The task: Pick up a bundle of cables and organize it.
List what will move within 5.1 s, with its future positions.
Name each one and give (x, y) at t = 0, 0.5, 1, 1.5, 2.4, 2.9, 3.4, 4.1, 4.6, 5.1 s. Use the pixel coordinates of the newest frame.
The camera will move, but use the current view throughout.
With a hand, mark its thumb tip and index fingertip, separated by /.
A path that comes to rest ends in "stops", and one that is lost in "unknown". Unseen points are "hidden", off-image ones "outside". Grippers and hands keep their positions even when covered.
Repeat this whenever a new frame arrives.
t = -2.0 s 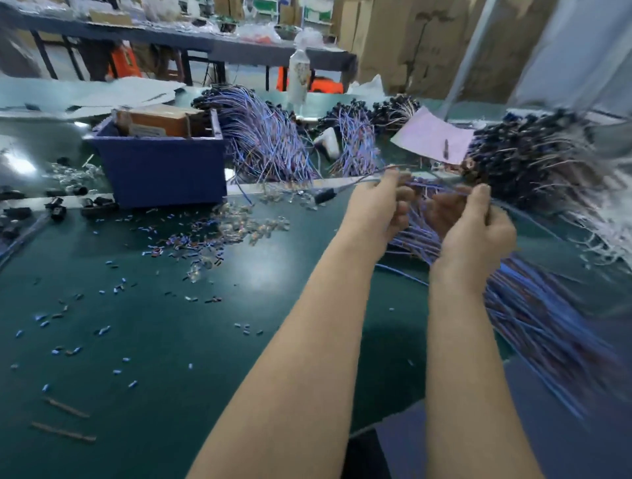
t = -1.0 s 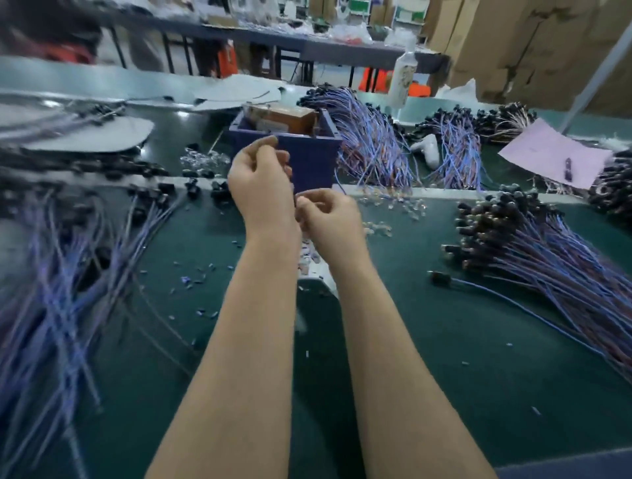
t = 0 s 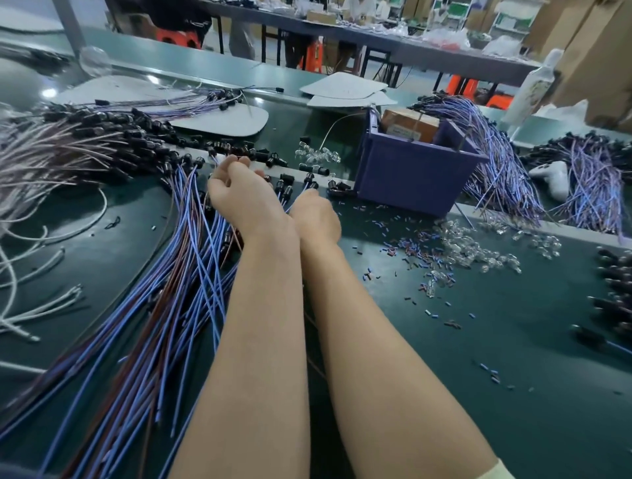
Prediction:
blue-brown cable with black lamp socket: hidden (314, 240) (363, 213) (421, 249) (588, 244) (613, 261) (554, 270) (461, 237) (457, 238) (473, 270)
left hand: (246, 180)/(242, 161) (253, 175)/(252, 165) (344, 166)/(345, 192) (517, 200)/(524, 200) (470, 234)/(470, 239) (425, 223)/(431, 223) (474, 225)/(487, 228) (458, 219)/(467, 222) (453, 225)/(458, 226) (434, 215)/(440, 218)
right hand: (298, 212)/(304, 206) (320, 203)/(315, 193) (372, 212)/(352, 194) (498, 221)/(488, 219) (522, 227)/(521, 234) (567, 239)/(565, 247) (485, 228)/(473, 238) (462, 240)/(446, 250) (462, 243)/(453, 244) (502, 242)/(501, 234)

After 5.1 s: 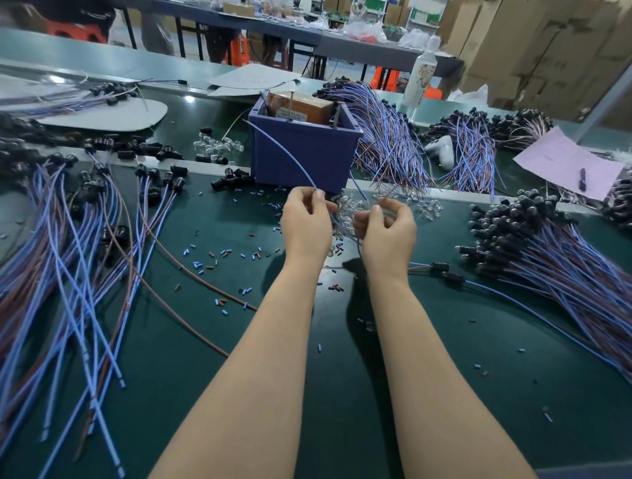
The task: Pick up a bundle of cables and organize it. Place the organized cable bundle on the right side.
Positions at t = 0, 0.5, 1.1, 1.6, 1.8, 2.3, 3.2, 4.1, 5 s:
blue-brown cable with black lamp socket: (355, 237) (336, 217) (338, 214) (335, 214) (335, 215) (335, 210) (624, 272) hidden hidden
left hand: (315, 190)/(321, 193) (318, 195)/(326, 195) (326, 198)/(331, 202) (324, 200)/(332, 202) (323, 200)/(333, 201) (329, 190)/(336, 193) (590, 248)/(611, 255) (263, 143)/(269, 128) (118, 158)/(125, 155)
right hand: (377, 208)/(375, 201) (344, 215)/(339, 198) (345, 220)/(334, 205) (344, 220)/(331, 205) (344, 221)/(331, 204) (342, 216)/(328, 200) outside (279, 193)/(278, 202) (200, 147)/(192, 149)

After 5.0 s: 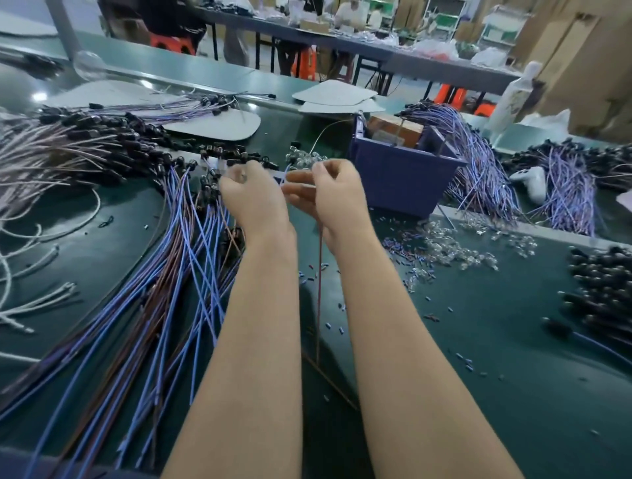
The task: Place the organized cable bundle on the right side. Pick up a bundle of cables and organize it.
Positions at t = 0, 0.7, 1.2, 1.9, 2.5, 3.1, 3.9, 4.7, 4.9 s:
blue-brown cable with black lamp socket: (320, 232) (534, 204) (564, 241) (562, 240) (460, 252) (447, 245) (428, 249) stops
left hand: (250, 170)/(255, 168) (531, 185)/(548, 179) (472, 230)/(476, 233) (399, 221)/(406, 213) (420, 210)/(433, 224) (440, 226)/(446, 233) (406, 214)/(414, 215) (410, 215)/(417, 212) (411, 214)/(418, 212)
right hand: (319, 166)/(314, 168) (492, 217)/(488, 209) (506, 219)/(498, 224) (578, 240)/(563, 243) (492, 216)/(471, 233) (451, 237)/(442, 242) (440, 239)/(435, 219) (438, 240)/(430, 220) (437, 241)/(429, 220)

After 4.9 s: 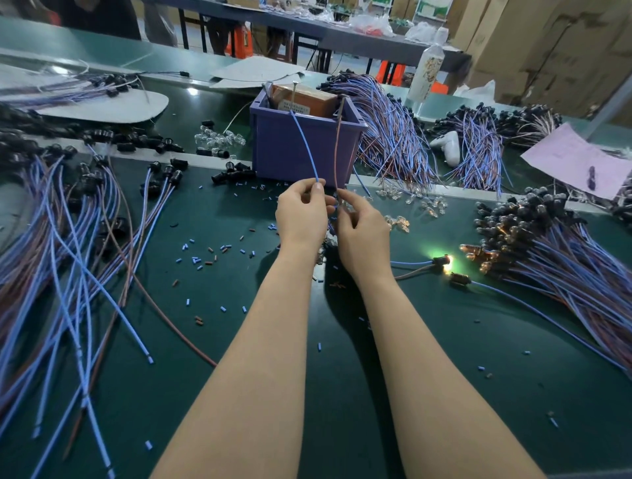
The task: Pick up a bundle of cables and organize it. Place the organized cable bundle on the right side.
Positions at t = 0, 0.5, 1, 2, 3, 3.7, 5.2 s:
blue-brown cable with black lamp socket: (334, 217) (338, 208) (549, 163) hidden hidden hidden hidden
blue-brown cable with black lamp socket: hidden hidden hidden hidden (161, 185) (437, 173) (328, 199)
left hand: (315, 184)/(324, 182) (331, 173)/(344, 177) (531, 137)/(505, 196) (412, 155)/(427, 153) (61, 138)/(55, 122) (367, 184)/(372, 190) (319, 176)/(326, 191)
right hand: (343, 208)/(335, 189) (342, 196)/(329, 196) (588, 144)/(552, 173) (412, 199)/(404, 201) (167, 201)/(165, 202) (399, 168)/(389, 181) (325, 200)/(323, 197)

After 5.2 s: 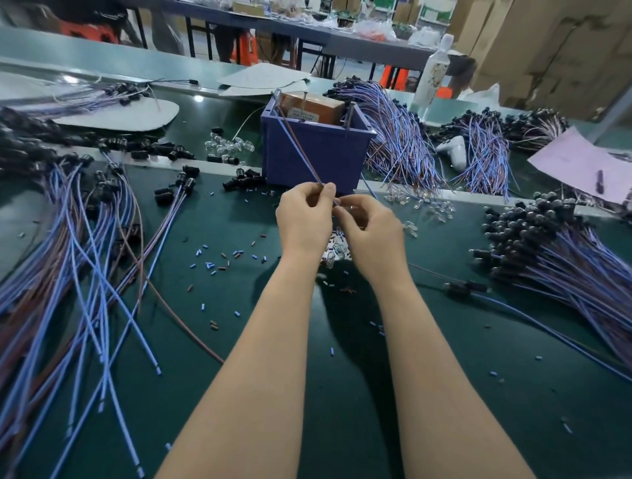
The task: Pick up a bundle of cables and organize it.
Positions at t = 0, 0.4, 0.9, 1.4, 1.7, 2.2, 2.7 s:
blue-brown cable with black lamp socket: (338, 205) (348, 208) (346, 225) (343, 223) (339, 214) (589, 117) outside
left hand: (329, 183)/(336, 198) (341, 202)/(347, 204) (323, 195)/(332, 199) (323, 194)/(333, 195) (327, 189)/(339, 188) (487, 150)/(486, 213) outside
right hand: (335, 206)/(333, 203) (348, 212)/(342, 214) (358, 208)/(352, 201) (354, 210)/(348, 202) (345, 207)/(337, 203) (570, 108)/(542, 129) outside

